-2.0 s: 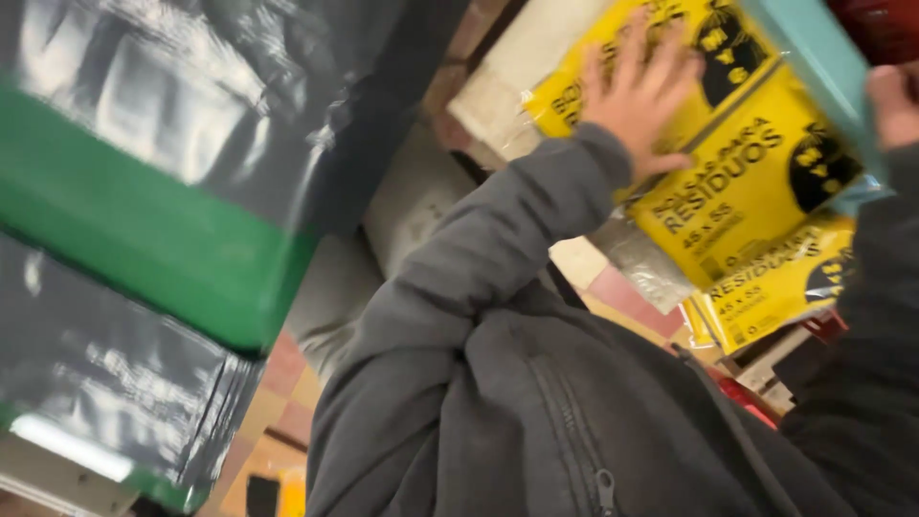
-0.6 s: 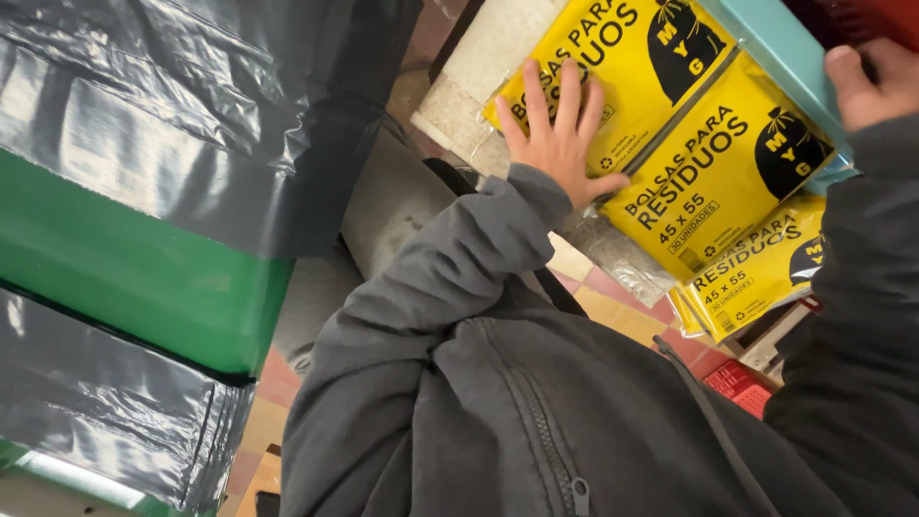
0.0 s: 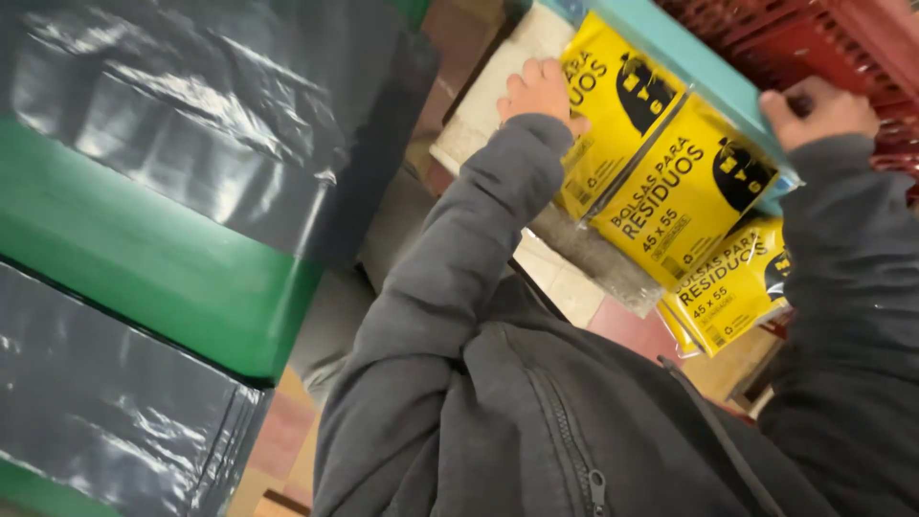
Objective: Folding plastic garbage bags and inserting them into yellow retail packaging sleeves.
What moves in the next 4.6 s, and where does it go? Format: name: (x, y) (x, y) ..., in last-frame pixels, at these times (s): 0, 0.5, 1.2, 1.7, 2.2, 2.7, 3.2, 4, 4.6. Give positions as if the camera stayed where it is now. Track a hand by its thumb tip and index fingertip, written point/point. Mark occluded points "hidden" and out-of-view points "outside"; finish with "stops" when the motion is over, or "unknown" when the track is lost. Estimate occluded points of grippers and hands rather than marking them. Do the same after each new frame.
filled yellow garbage bag pack: (610, 115) (606, 132) (595, 151) hidden hidden hidden hidden hidden hidden
filled yellow garbage bag pack: (685, 194) (685, 198) (606, 174) hidden hidden hidden hidden hidden hidden
teal heat sealer arm: (689, 65) (616, 23) stops
stack of black garbage bags: (208, 115) (208, 115) (208, 115) (208, 115) (208, 115) (170, 123) (217, 101) (261, 127) (275, 131)
left hand: (584, 120)/(553, 60) (571, 111)/(543, 91) (586, 160)/(578, 124) (466, 245)/(445, 184) (323, 234)/(313, 211) (155, 224)/(147, 204) (153, 191)/(151, 192) (159, 205)/(172, 209) (275, 261)/(257, 244)
right hand: (769, 99)/(789, 101) (714, 201)/(758, 198) (655, 149)/(696, 114) unknown

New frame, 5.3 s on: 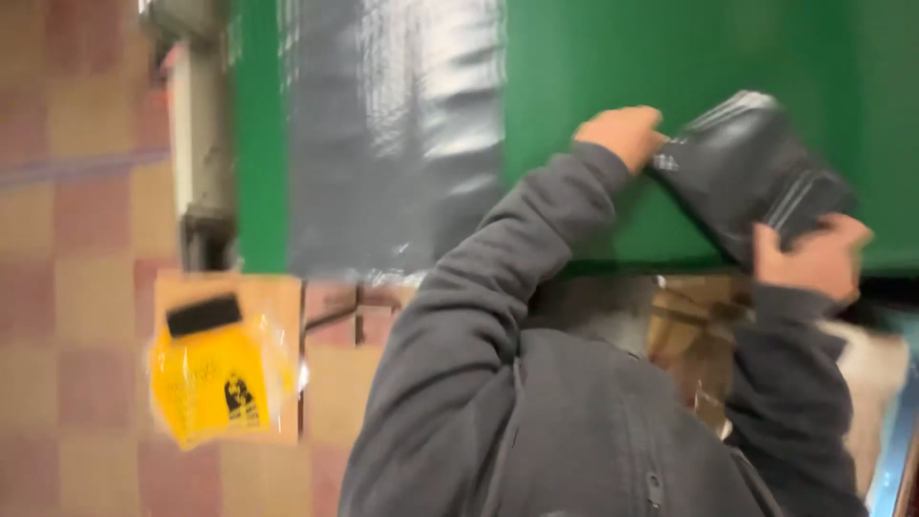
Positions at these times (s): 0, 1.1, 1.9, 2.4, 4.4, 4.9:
stack of black garbage bags: (750, 180) (722, 175) stops
stack of black garbage bags: (395, 129) (433, 157) (485, 119) (467, 135) hidden (566, 144)
left hand: (661, 141)/(641, 138) (327, 288)/(330, 267) (359, 94)/(354, 92) (362, 98)/(351, 105) (262, 356)/(249, 360) (259, 355)/(252, 361)
right hand: (759, 238)/(818, 223) (526, 276)/(517, 259) (519, 6)/outside (506, 103)/(489, 93) unknown

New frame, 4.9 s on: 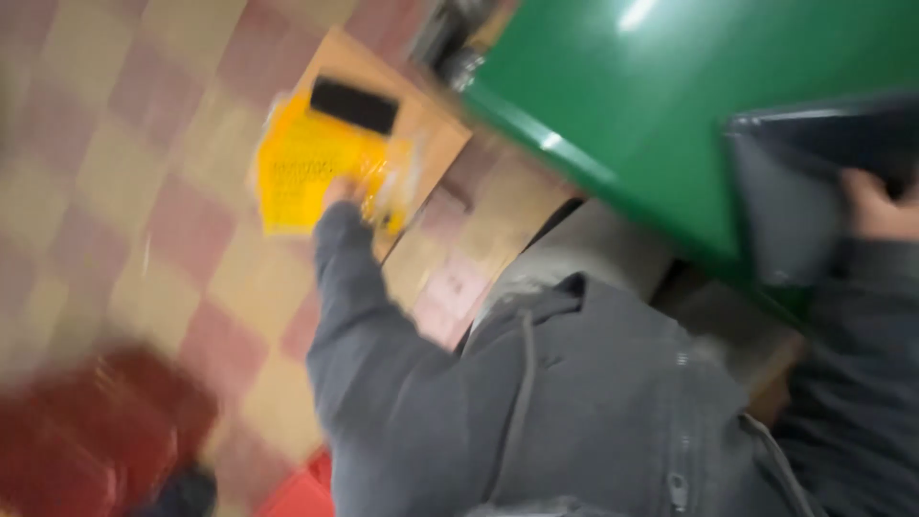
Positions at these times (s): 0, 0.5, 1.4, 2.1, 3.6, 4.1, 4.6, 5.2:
stack of black garbage bags: (811, 187) (777, 222) (714, 238) (718, 215) (738, 329) hidden hidden hidden
yellow packaging sleeve: (313, 175) (522, 61) (760, 56) (777, 46) (664, 332) (767, 251) (841, 193) (879, 159)
left hand: (367, 182)/(357, 183) (593, 124)/(590, 116) (784, 173)/(785, 157) (742, 130)/(764, 113) (663, 302)/(682, 286) (369, 219)/(347, 203) (348, 193)/(349, 190) (326, 156)/(326, 153)
right hand: (845, 172)/(842, 170) (822, 236)/(848, 206) (755, 242)/(784, 206) (764, 182)/(799, 146) (736, 373)/(771, 349) unknown

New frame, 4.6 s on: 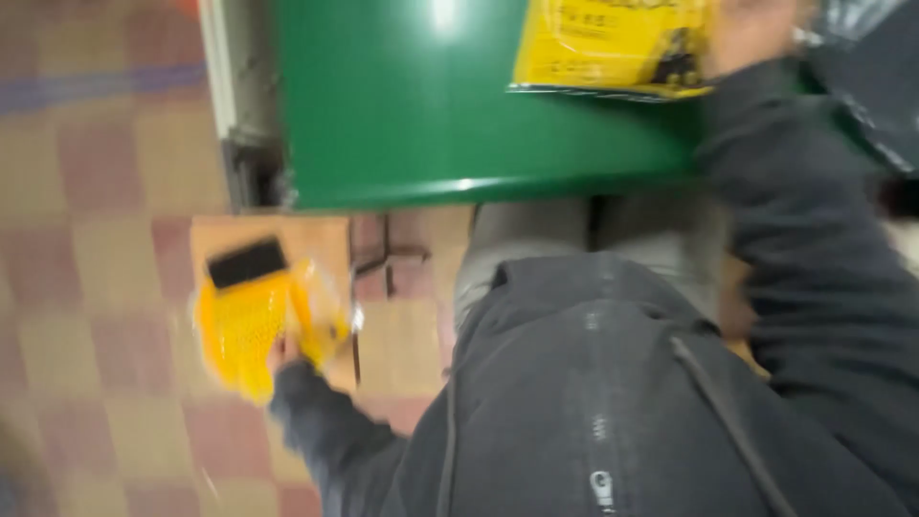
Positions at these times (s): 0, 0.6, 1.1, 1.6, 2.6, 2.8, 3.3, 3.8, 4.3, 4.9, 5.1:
stack of black garbage bags: (869, 79) (833, 78) outside outside (813, 137) (825, 114) outside outside (845, 310) (788, 248) (772, 201)
yellow packaging sleeve: (617, 40) outside stops
yellow packaging sleeve: (266, 330) (262, 322) outside outside outside outside outside outside (854, 215) (821, 224) (802, 182)
left hand: (295, 318)/(296, 315) (251, 306)/(251, 304) outside (830, 32)/(825, 30) (854, 89)/(897, 34) (796, 42)/(805, 20) outside (827, 134)/(870, 96) (703, 247)/(727, 194) (608, 239)/(655, 207) (592, 187)/(633, 159)
right hand: outside/(724, 2) (844, 88)/(888, 79) outside outside (824, 136)/(844, 97) (846, 113)/(878, 68) outside outside (874, 313)/outside (831, 261)/(861, 251) (834, 219)/(870, 209)

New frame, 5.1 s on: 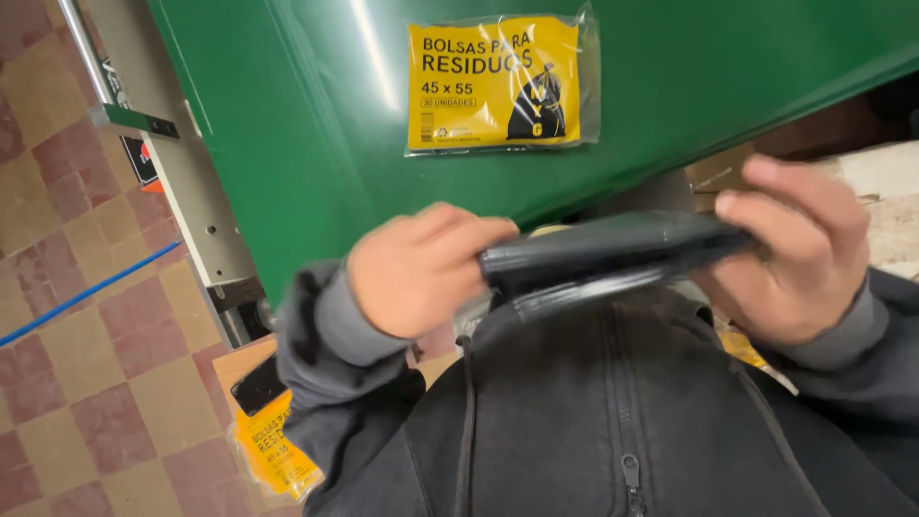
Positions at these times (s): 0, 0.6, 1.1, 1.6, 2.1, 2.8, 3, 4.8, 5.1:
yellow packaging sleeve: (500, 83) (500, 83) (572, 243) (606, 253) (869, 242) (561, 162) (563, 166) (543, 127) (548, 100)
yellow packaging sleeve: (610, 251) (518, 252) (587, 246) (589, 187) (562, 129) (545, 42) (554, 50) hidden hidden
left hand: (474, 285)/(493, 257) (514, 192)/(512, 177) (531, 208)/(526, 204) (474, 148)/(475, 156) outside/(519, 7) (543, 194)/(512, 140) (533, 189)/(502, 123) (442, 127)/(418, 101) (520, 125)/(491, 85)
right hand: (691, 244)/(705, 235) (597, 297)/(618, 280) (589, 253)/(603, 220) (653, 244)/(658, 232) (904, 263)/(908, 246) (571, 113)/(545, 101) (541, 175)/(524, 136) unknown

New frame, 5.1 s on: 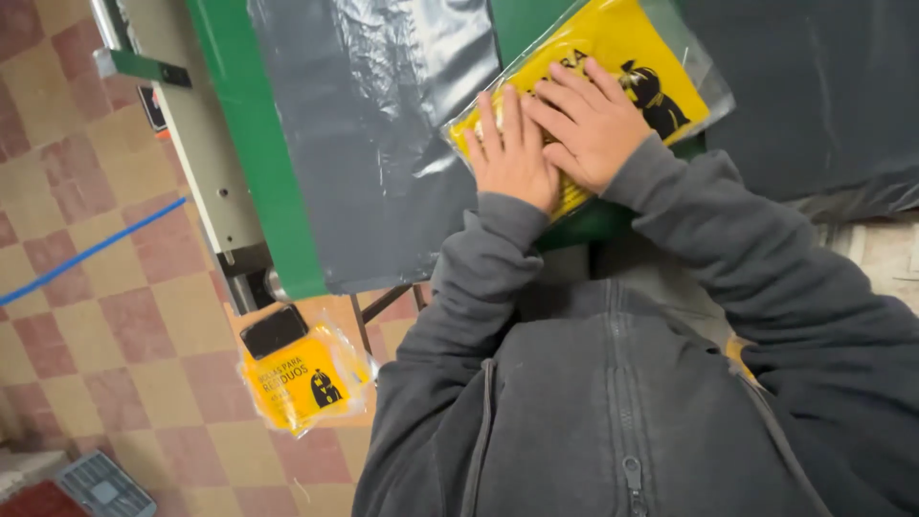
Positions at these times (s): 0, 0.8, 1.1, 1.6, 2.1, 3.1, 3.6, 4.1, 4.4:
yellow packaging sleeve: (589, 115) (575, 95) (597, 111) (595, 154) (797, 312) (882, 445) (871, 441) (866, 437) (906, 450)
yellow packaging sleeve: hidden (589, 80) (606, 104) (597, 127) (813, 299) (855, 339) (900, 348) (904, 341) (884, 330)
left hand: (550, 147)/(526, 98) (566, 171)/(507, 103) (562, 129)/(506, 75) (557, 106)/(547, 66) (745, 286)/(778, 235) outside outside outside outside
right hand: (547, 147)/(535, 95) (545, 109)/(551, 41) (550, 117)/(559, 43) (624, 212)/(645, 212) (820, 346)/(848, 322) outside outside outside outside

